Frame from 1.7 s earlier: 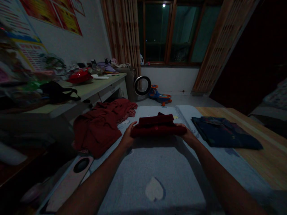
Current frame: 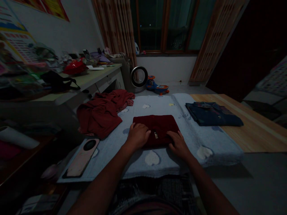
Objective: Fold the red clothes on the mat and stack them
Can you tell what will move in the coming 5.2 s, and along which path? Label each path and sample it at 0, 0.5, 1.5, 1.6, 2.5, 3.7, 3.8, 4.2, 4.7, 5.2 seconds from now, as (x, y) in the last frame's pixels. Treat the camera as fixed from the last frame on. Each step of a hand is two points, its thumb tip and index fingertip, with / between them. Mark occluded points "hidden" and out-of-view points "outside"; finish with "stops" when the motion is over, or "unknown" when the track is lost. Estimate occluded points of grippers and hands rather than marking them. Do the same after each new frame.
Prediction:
left hand: (150, 132)/(150, 132) (160, 132)/(163, 132) (160, 126)/(161, 127) (159, 127)/(161, 129) (147, 123)/(150, 117) (139, 119)/(137, 116) (139, 120)/(136, 115) (135, 131)/(132, 126) (134, 138)/(133, 129) (154, 123)/(156, 117)
right hand: (171, 144)/(165, 133) (183, 131)/(182, 128) (167, 136)/(166, 135) (168, 138)/(165, 136) (154, 127)/(154, 118) stops

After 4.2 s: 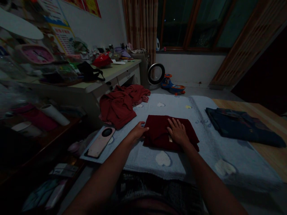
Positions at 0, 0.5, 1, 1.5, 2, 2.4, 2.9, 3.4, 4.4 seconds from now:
left hand: (149, 128)/(146, 123) (147, 135)/(146, 126) (169, 123)/(171, 118) (172, 131)/(172, 122) (172, 132)/(172, 123) unknown
right hand: (168, 128)/(168, 120) (168, 128)/(169, 119) (168, 128)/(169, 120) (177, 122)/(177, 116) (177, 126)/(182, 121) (180, 123)/(182, 118) (176, 126)/(178, 119) stops

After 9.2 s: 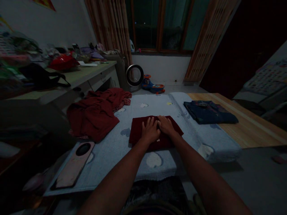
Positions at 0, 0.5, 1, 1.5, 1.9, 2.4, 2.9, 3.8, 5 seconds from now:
left hand: (159, 129)/(157, 121) (158, 130)/(157, 121) (159, 129)/(157, 121) (159, 130)/(157, 121) (158, 130)/(156, 120) (158, 130)/(156, 120) (157, 129)/(153, 117) (150, 127)/(146, 119) unknown
right hand: (158, 121)/(157, 117) (164, 121)/(168, 117) (160, 126)/(163, 119) (164, 119)/(167, 115) (157, 122)/(160, 116) (162, 118)/(164, 112) (158, 122)/(156, 117) (156, 122)/(156, 117) (163, 123)/(163, 119)

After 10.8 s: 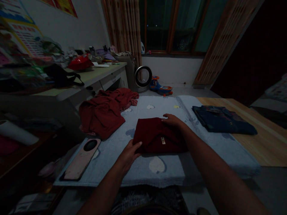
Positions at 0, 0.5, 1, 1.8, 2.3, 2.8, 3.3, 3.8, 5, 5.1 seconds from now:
folded dark red shirt: (161, 135) (162, 135) (161, 135) (158, 139) (157, 140) (157, 141) stops
left hand: (142, 142)/(140, 137) (145, 142)/(142, 139) (151, 144)/(147, 141) (147, 115)/(147, 118) (147, 135)/(143, 123) (150, 130)/(150, 122) (155, 131)/(157, 128) (153, 132)/(157, 128) (145, 155)/(136, 136) (144, 152)/(134, 136)
right hand: (163, 120)/(163, 116) (163, 124)/(162, 121) (163, 123)/(165, 120) (172, 134)/(172, 129) (158, 134)/(158, 124) (155, 137)/(157, 126) (156, 137)/(159, 123) (155, 138)/(158, 127) (160, 121)/(162, 120) (161, 121)/(163, 120)

